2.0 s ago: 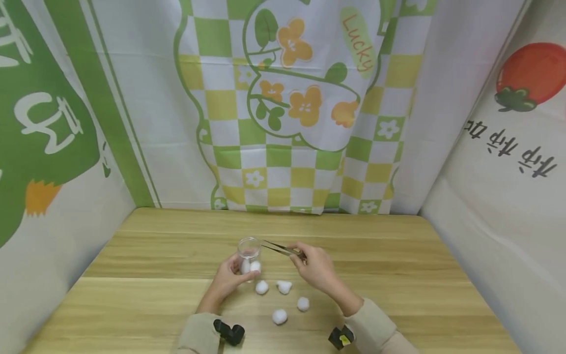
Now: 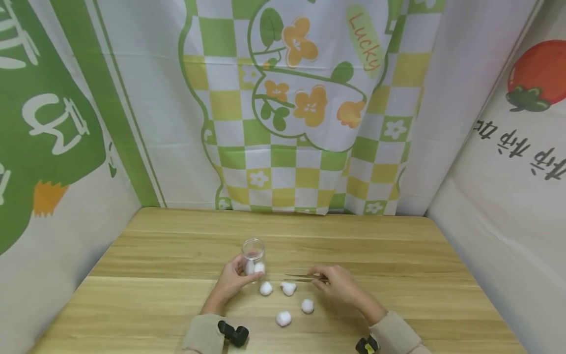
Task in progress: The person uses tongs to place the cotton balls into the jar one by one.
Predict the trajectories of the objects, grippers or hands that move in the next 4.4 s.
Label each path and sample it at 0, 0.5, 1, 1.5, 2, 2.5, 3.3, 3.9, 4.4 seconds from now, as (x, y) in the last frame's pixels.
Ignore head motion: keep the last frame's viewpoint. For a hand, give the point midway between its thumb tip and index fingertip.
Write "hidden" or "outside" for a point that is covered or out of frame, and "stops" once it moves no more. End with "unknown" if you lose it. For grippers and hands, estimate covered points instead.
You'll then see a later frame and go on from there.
metal tweezers: (305, 278) (306, 281) (307, 285) (308, 284) (308, 283) (307, 278) (305, 271) (305, 263) (304, 258)
lumpy white cotton ball: (288, 288) (288, 288) (288, 288) (289, 287) (288, 286) (287, 280) (284, 273) (284, 263) (283, 256)
right hand: (302, 276) (306, 279) (305, 283) (306, 282) (305, 281) (304, 276) (303, 270) (303, 262) (303, 258)

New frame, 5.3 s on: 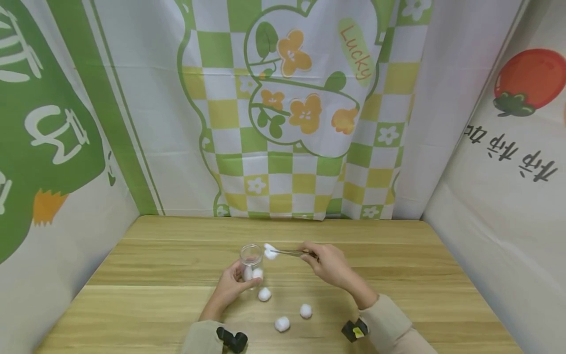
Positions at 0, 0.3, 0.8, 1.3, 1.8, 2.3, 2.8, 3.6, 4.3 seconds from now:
metal tweezers: (293, 253) (291, 252) (282, 250) (279, 249) (276, 248) (274, 252) (276, 252) (285, 255) (289, 264)
lumpy white cotton ball: (271, 252) (268, 251) (260, 250) (256, 249) (253, 247) (253, 266) hidden hidden hidden
right hand: (291, 252) (289, 252) (282, 250) (277, 250) (274, 249) (273, 252) (275, 252) (285, 256) (287, 264)

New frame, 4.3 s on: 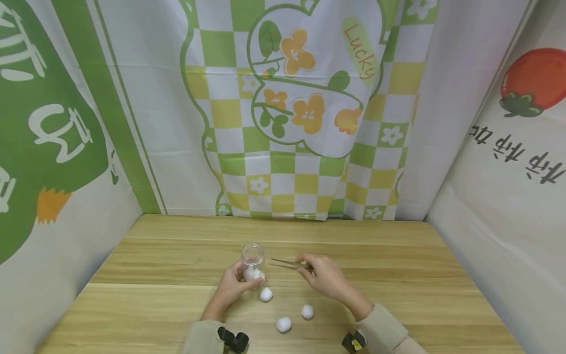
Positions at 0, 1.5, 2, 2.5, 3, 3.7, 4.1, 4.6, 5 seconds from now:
metal tweezers: (291, 265) (286, 283) (285, 286) (283, 287) (283, 290) (282, 289) (285, 286) (288, 284) (289, 283)
right hand: (289, 265) (285, 281) (284, 284) (283, 286) (281, 290) (280, 289) (284, 285) (287, 282) (288, 281)

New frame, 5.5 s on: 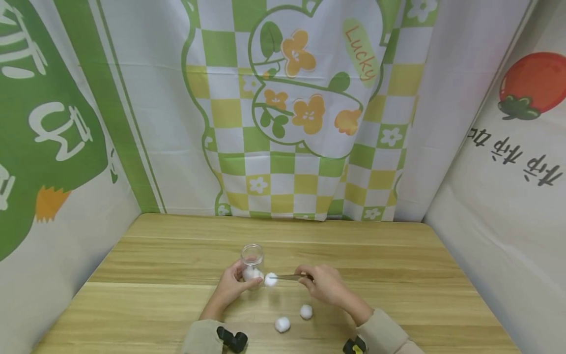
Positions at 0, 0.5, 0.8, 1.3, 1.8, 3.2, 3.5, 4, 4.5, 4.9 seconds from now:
metal tweezers: (290, 277) (292, 270) (292, 263) (291, 257) (290, 255) (294, 259) (298, 260) (305, 268) (312, 277) (318, 283)
clear jar: (252, 265) (252, 265) (252, 265) (254, 265) (264, 270) stops
round white cotton ball: (271, 279) (271, 272) (272, 264) (270, 257) (270, 255) hidden hidden hidden hidden hidden
left hand: (252, 266) (252, 266) (252, 266) (253, 266) (263, 271) stops
right hand: (289, 275) (291, 269) (291, 263) (290, 257) (290, 256) (295, 260) (298, 261) (303, 268) (310, 274) (314, 280)

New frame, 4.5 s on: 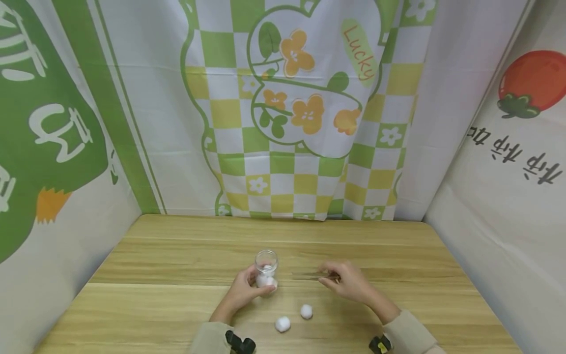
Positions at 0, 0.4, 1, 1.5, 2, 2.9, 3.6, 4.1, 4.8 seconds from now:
metal tweezers: (312, 276) (318, 283) (320, 293) (323, 299) (323, 303) (323, 302) (322, 296) (322, 289) (320, 277)
round white cotton ball: (306, 312) (306, 312) (306, 312) (306, 312) (306, 312) (306, 310) (304, 304) (303, 295) (301, 282)
right hand: (310, 274) (314, 280) (316, 291) (319, 297) (319, 300) (319, 301) (318, 295) (319, 289) (318, 277)

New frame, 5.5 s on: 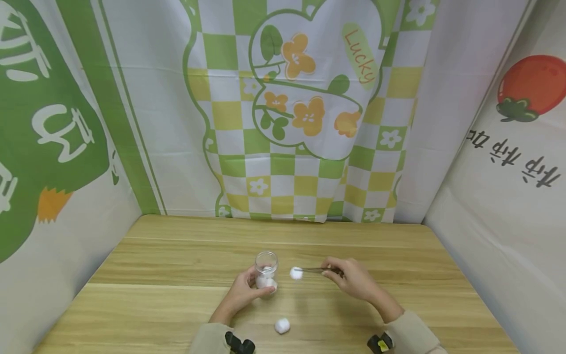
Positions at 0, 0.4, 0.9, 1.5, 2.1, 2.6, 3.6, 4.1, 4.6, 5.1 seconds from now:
metal tweezers: (316, 270) (312, 265) (308, 260) (298, 254) (290, 254) (289, 255) (296, 262) (297, 269) (298, 274) (298, 284)
round white cotton ball: (296, 273) (293, 268) (288, 263) (278, 256) (271, 257) hidden hidden hidden hidden hidden
right hand: (314, 271) (310, 266) (307, 262) (297, 256) (289, 256) (289, 257) (293, 264) (294, 270) (297, 274) (297, 283)

